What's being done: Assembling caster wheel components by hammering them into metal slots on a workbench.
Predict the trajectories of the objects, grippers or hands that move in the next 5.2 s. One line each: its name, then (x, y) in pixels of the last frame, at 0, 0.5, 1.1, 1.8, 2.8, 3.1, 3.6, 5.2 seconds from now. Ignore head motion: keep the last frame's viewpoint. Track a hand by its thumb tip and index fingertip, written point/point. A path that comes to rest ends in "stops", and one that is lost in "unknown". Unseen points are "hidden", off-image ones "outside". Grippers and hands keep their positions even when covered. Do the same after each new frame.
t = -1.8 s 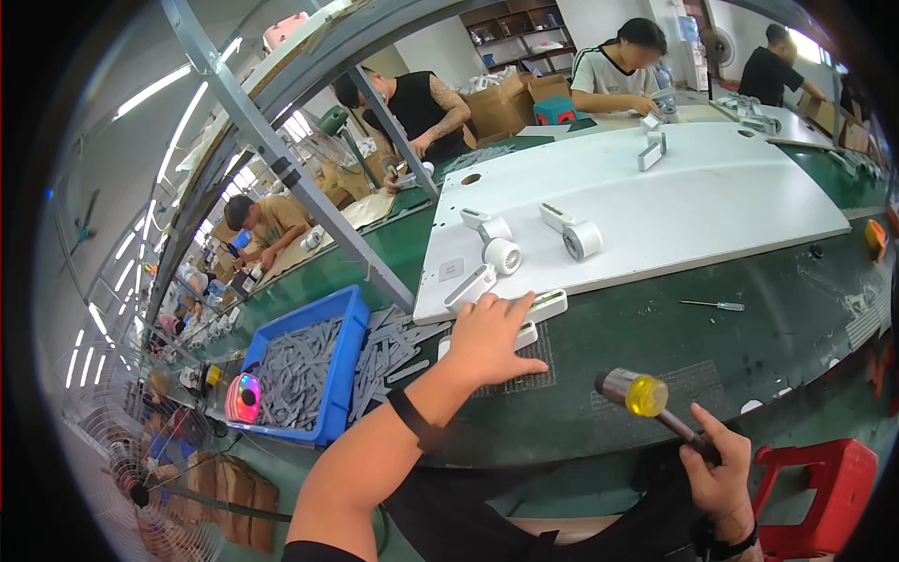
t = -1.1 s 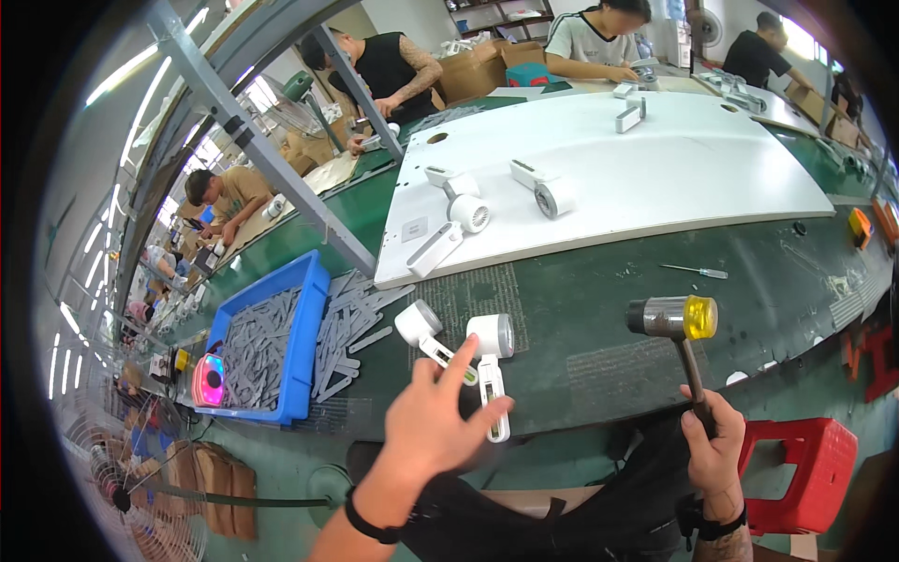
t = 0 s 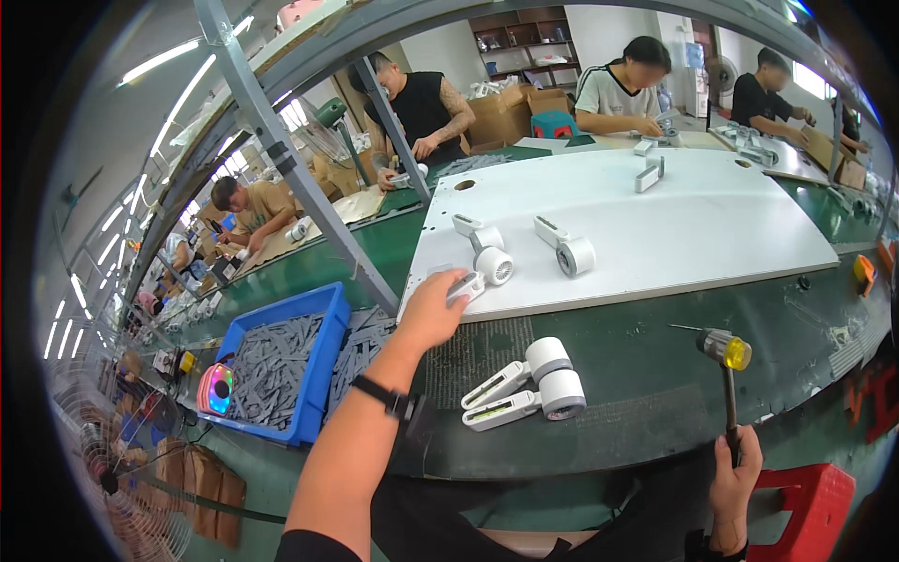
yellow and black mallet: (729, 382) (729, 379) (710, 402) (683, 381) (596, 391) (589, 405) (621, 374) (536, 410)
white caster-like unit 1: (534, 402) (534, 402) (534, 402) (534, 402) (547, 405) (549, 409) (553, 412) (567, 407)
white caster-like unit 3: (479, 278) (507, 334) (519, 349) stops
gray cover strip 1: hidden hidden hidden (512, 391) (537, 408) (538, 413) (517, 415) (528, 415)
left hand: (470, 297)/(465, 262) (495, 354)/(484, 343) (419, 336)/(416, 331) (499, 408)/(510, 383) (520, 412)/(525, 402) (523, 417)/(526, 408) (522, 425)/(520, 415) (512, 435)/(501, 396)
right hand: (723, 441)/(728, 449) (705, 446)/(703, 449) (696, 462)/(699, 466) (673, 455)/(673, 451) (642, 460)/(636, 411) (644, 466)/(634, 418) (671, 460)/(664, 409) (602, 469)/(571, 429)

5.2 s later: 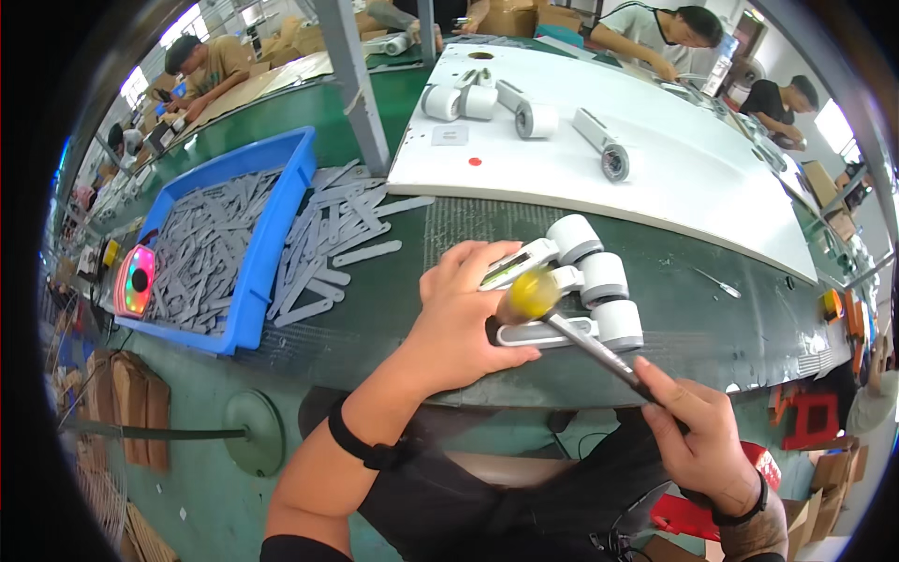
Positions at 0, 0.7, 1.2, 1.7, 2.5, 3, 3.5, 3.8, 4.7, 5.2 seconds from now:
yellow and black mallet: (570, 332) (660, 340) (649, 345) (675, 315) (612, 282) (645, 230) (575, 301) (630, 240) (560, 305) (546, 309)
white caster-like unit 2: (573, 280) (573, 280) (573, 280) (590, 282) (563, 287) (563, 286) (552, 290) stops
gray cover strip 2: hidden hidden (540, 274) (566, 275) (537, 290) (526, 293) (508, 297) stops
left hand: (526, 358)/(518, 307) (320, 314)/(316, 310) (544, 275)/(545, 265) (541, 286)/(546, 267) (535, 295)/(521, 284) (509, 321)/(493, 295) (504, 318)/(485, 298) (489, 330)/(470, 309) (489, 327)/(475, 308) (493, 326)/(480, 300)
right hand: (638, 411)/(621, 363) (687, 420)/(691, 375) (678, 422)/(686, 375) (690, 392)/(697, 340) (678, 353)/(670, 304) (691, 350)/(691, 292) (658, 367)/(644, 316) (688, 355)/(690, 294) (631, 385)/(614, 336) (622, 379)/(606, 329)

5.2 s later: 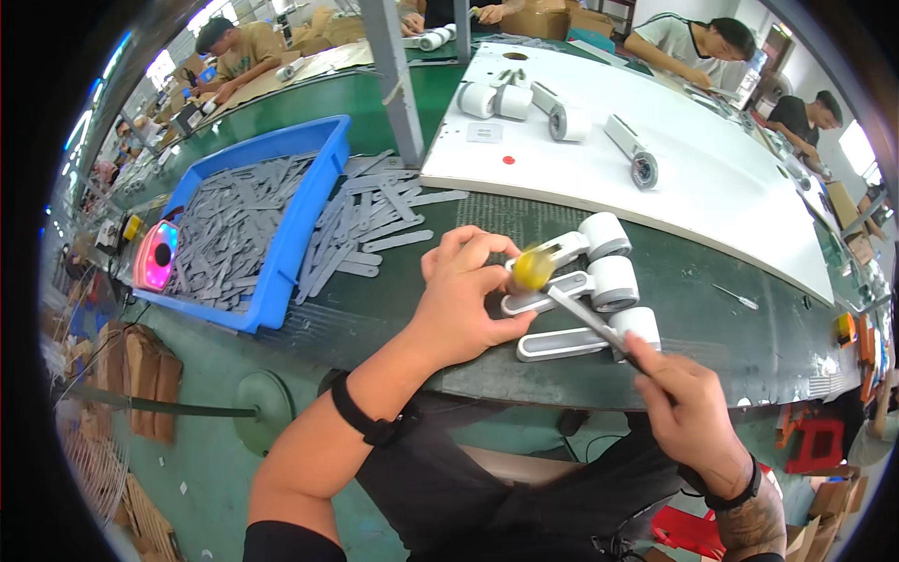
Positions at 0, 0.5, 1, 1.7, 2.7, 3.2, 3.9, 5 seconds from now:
yellow and black mallet: (573, 306) (672, 330) (703, 336) (681, 286) (654, 185) (605, 254) (633, 216) (583, 257)
gray cover strip 3: hidden hidden (534, 232) (545, 247) (538, 254) (540, 261) (546, 258) (551, 258)
left hand: (520, 320)/(509, 294) (388, 240)/(390, 237) (538, 235)/(542, 222) (554, 246)/(553, 235) (522, 282)/(509, 259) (521, 284)/(510, 267) (524, 283)/(509, 267) (532, 285)/(513, 266)
right hand: (641, 380)/(630, 330) (690, 410)/(699, 367) (705, 416)/(717, 377) (702, 375)/(710, 331) (706, 301)/(699, 246) (681, 326)/(666, 277) (676, 325)/(666, 269) (661, 332)/(640, 284)

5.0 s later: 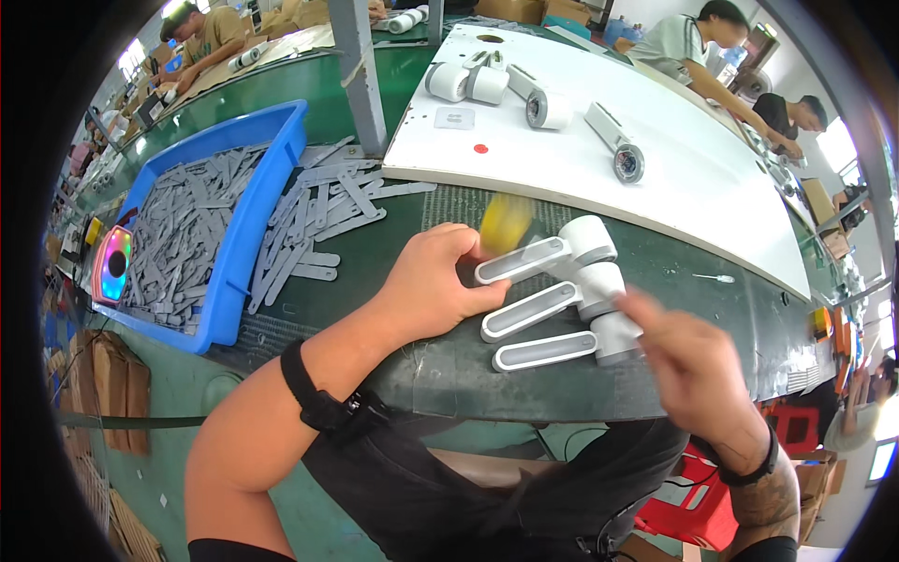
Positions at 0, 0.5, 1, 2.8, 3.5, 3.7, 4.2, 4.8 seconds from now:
yellow and black mallet: (559, 261) (598, 238) (679, 244) (765, 342) (760, 348) (758, 336) (756, 295) (610, 141)
white caster-like unit 4: (539, 101) (539, 101) (539, 101) (539, 101) (548, 164) (536, 230) (545, 271) (554, 287)
white caster-like unit 5: (487, 80) (487, 80) (487, 80) (487, 80) (518, 191) (527, 277) (575, 310) (570, 326)
white caster-like unit 6: (451, 79) (451, 79) (451, 79) (451, 79) (504, 229) (519, 341) (587, 367) (569, 369)
white caster-like unit 7: (620, 146) (620, 146) (620, 146) (620, 146) (620, 146) (620, 146) (620, 146) (637, 173)
left hand: (501, 291)/(480, 270) (494, 292)/(475, 275) (494, 309)/(480, 259) (464, 81)/(550, 71) (500, 170)/(553, 145) (484, 277)/(526, 209) (539, 380)/(560, 312) (546, 381)/(554, 306)
right hand: (643, 342)/(622, 292) (667, 334)/(651, 279) (700, 354)/(708, 302) (745, 392)/(761, 379) (745, 395)/(762, 379) (747, 386)/(763, 368) (751, 326)/(754, 316) (641, 178)/(664, 170)

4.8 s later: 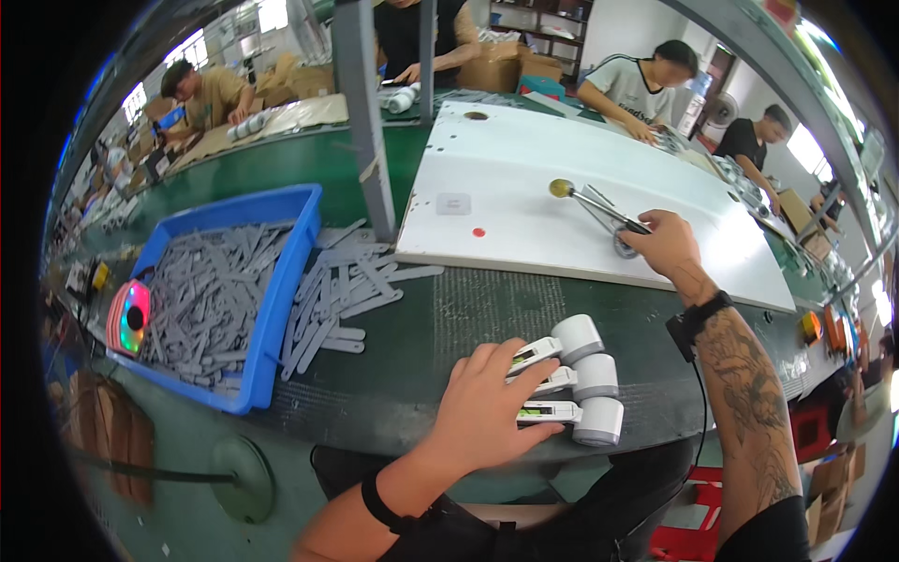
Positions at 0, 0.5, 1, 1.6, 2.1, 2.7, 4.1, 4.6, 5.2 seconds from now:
yellow and black mallet: (593, 204) (537, 314) (686, 341) (677, 376) (715, 357) (670, 425) (611, 421) (594, 410) (678, 383)
white caster-like unit 7: (620, 230) (537, 321) (529, 321) stops
gray cover strip 4: hidden hidden hidden hidden (398, 305) (543, 417) (531, 427) (535, 424) (543, 427)
left hand: (553, 427)/(555, 362) (555, 438)/(555, 375) (363, 220)/(355, 215) (311, 242)/(305, 245) (398, 322)/(387, 295) (528, 419)/(538, 406) (506, 445)/(491, 423) (514, 444)/(496, 419) (355, 302)/(356, 292)
right hand: (623, 235)/(644, 223) (578, 333)/(555, 278) (711, 367)/(720, 363) (706, 391)/(720, 384) (725, 382)/(728, 383) (672, 473)/(678, 449) (665, 479)/(655, 433) (638, 477)/(622, 434) (696, 446)/(697, 406)

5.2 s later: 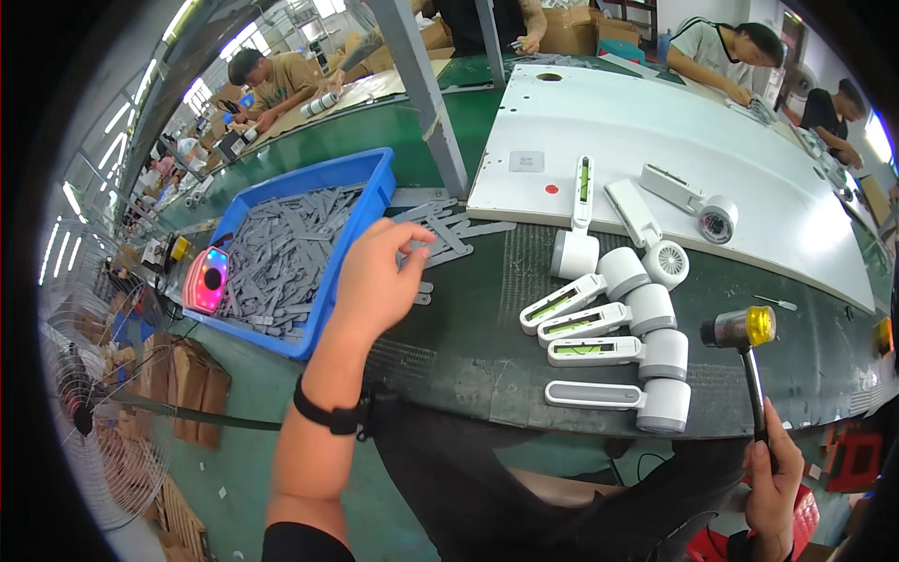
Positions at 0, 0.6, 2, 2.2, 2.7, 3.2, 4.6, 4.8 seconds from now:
yellow and black mallet: (750, 368) (752, 375) (728, 379) (718, 361) (720, 321) (663, 359) (609, 360) (639, 344)
gray cover strip 5: hidden (530, 260) (601, 349) (608, 348) (601, 356) (596, 359) stops
left hand: (430, 256)/(431, 247) (512, 260)/(506, 253) (608, 349)/(610, 338) (607, 350)/(607, 342) (607, 366)/(600, 356) (602, 370)/(593, 353) (575, 406)/(549, 354) (584, 404)/(557, 355)
right hand: (757, 444)/(766, 398) (752, 448)/(759, 407) (742, 444)/(750, 405) (743, 436)/(750, 390) (748, 417)/(752, 359) (719, 430)/(714, 377) (687, 430)/(663, 381) (708, 420)/(698, 368)

